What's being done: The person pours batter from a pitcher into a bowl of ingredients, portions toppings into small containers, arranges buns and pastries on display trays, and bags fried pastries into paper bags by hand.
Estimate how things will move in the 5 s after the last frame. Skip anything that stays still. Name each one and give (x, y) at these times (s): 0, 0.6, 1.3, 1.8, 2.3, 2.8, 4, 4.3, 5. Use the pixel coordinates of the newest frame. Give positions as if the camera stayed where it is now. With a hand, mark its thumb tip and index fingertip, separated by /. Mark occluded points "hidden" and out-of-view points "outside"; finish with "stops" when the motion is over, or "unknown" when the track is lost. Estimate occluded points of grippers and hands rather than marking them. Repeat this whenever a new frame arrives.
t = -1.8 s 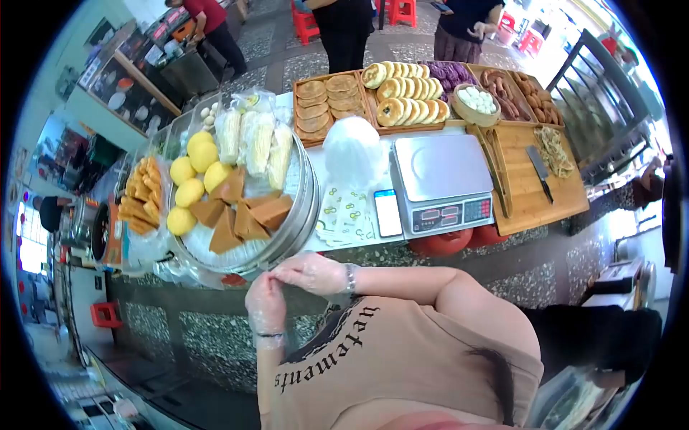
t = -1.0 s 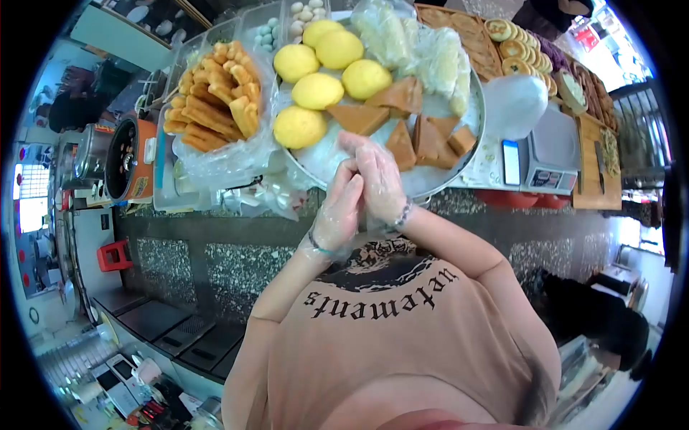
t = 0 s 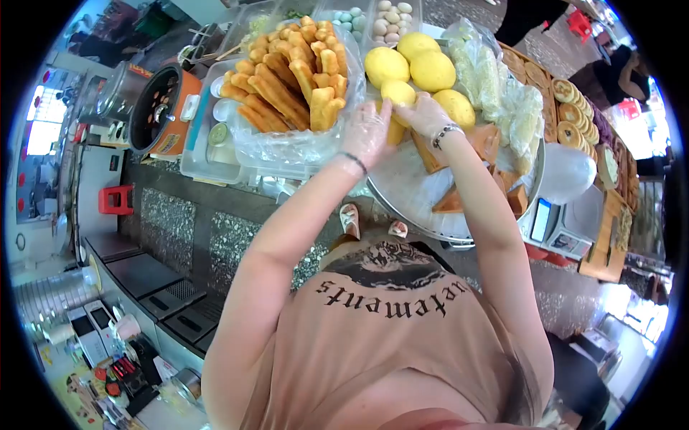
round yellow steamed bun: (394, 129) (391, 143) (376, 109) (365, 107) stops
round yellow steamed bun: (454, 109) (454, 109) (444, 107) (440, 108) (444, 100) stops
triangular brown cake slice: (428, 154) (428, 154) (428, 154) (428, 154) (445, 156) (426, 145) (416, 141) stops
triangular brown cake slice: (484, 142) (484, 142) (484, 142) (475, 140) (466, 139) (468, 139) (476, 143) stops
left hand: (387, 141)/(379, 102) (393, 149)/(378, 109) (381, 121)/(383, 79) (394, 124)/(404, 103) (429, 169)/(439, 138) (407, 153)/(421, 131) (486, 190)/(496, 180) (520, 198)/(532, 179) (434, 251)/(444, 235)
right hand: (392, 107)/(415, 105) (392, 116)/(419, 96) (434, 119)/(463, 104) (441, 107)/(452, 98) (471, 148)/(473, 125) (482, 153)/(495, 124) (529, 208)/(531, 200) (533, 238)/(540, 231) (408, 260)/(404, 256)

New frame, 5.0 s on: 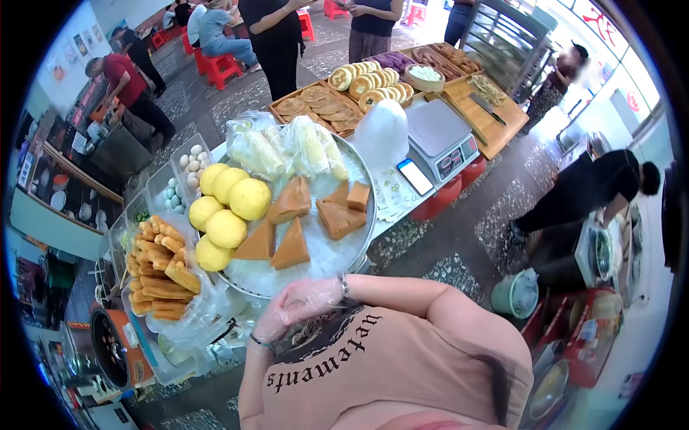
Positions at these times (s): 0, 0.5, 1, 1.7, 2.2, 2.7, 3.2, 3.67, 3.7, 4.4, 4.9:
left hand: (303, 302)/(307, 284) (214, 361)/(221, 351) (277, 397)/(273, 383) (242, 398)/(237, 396) (257, 403)/(252, 398) (330, 343)/(324, 342) (296, 290)/(292, 298) (285, 268)/(280, 266) (288, 267)/(282, 263) (289, 273)/(288, 262) (330, 256)/(324, 247)
right hand: (286, 324)/(295, 322) (216, 371)/(225, 372) (230, 374)/(226, 373) (212, 341)/(225, 317) (252, 347)/(275, 325) (301, 296)/(297, 282) (371, 148)/(379, 138) (319, 235)/(316, 229) (316, 243)/(312, 237) (407, 198)/(406, 198) (384, 195)/(386, 195)

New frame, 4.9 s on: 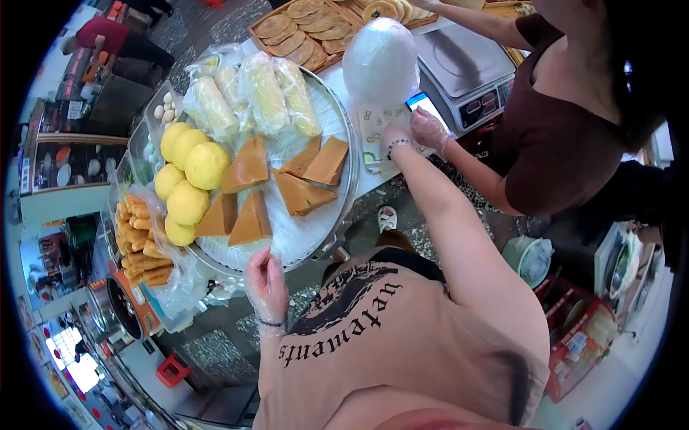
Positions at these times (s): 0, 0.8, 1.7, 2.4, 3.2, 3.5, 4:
white and green paper bag: (377, 135) (465, 223) (626, 248) (640, 147) (601, 46) (591, 38) (590, 39)
left hand: (274, 261)/(268, 248) (464, 199)/(468, 146) (629, 228)/(635, 225) (642, 142)/(643, 140) (605, 44)/(603, 38) (593, 38)/(587, 33) (586, 36)/(585, 36)
right hand: (384, 139)/(388, 138) (464, 237)/(462, 226) (619, 254)/(617, 245) (636, 148)/(629, 141) (605, 56)/(600, 50) (599, 45)/(595, 40) (590, 37)/(587, 33)

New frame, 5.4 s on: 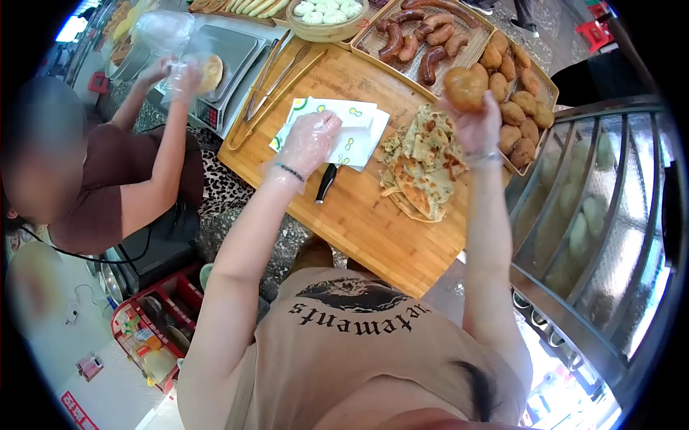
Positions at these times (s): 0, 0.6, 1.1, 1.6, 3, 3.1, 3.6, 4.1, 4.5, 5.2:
white and green paper bag: (342, 129) (217, 143) (106, 148) (139, 131) (134, 174) (134, 174) (134, 174) (134, 174) (134, 174) hidden
round golden fried pastry: (465, 88) (341, 106) (248, 77) hidden hidden hidden hidden hidden hidden hidden
left hand: (333, 129)/(333, 127) (288, 122)/(289, 116) (244, 103)/(244, 102) (254, 116)/(253, 112) (221, 258)/(218, 248) (214, 256)/(212, 246) (162, 241)/(165, 234) (112, 210)/(116, 206) (97, 164)/(98, 162) (87, 94)/(88, 81)
right hand: (482, 89)/(466, 78) (348, 93)/(351, 88) (247, 83)/(261, 65) (235, 86)/(249, 83) (226, 245)/(232, 223) (173, 302)/(174, 272) (80, 288)/(79, 276) (63, 203)/(66, 197) (61, 152)/(61, 141) (77, 97)/(81, 91)

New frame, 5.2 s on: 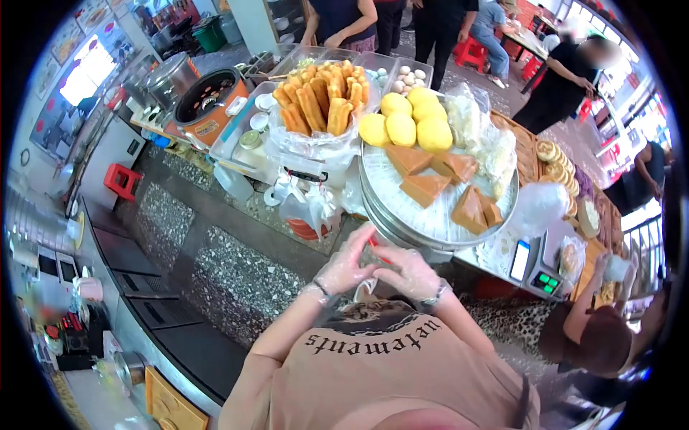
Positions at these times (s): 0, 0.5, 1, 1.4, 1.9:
left hand: (372, 264)/(371, 228) (346, 206)/(351, 201) (360, 171)/(361, 177) (366, 173)/(365, 178) (366, 158)/(376, 154)
right hand: (380, 275)/(379, 255) (340, 198)/(342, 202) (357, 169)/(358, 173) (379, 169)/(380, 164) (350, 162)/(353, 157)

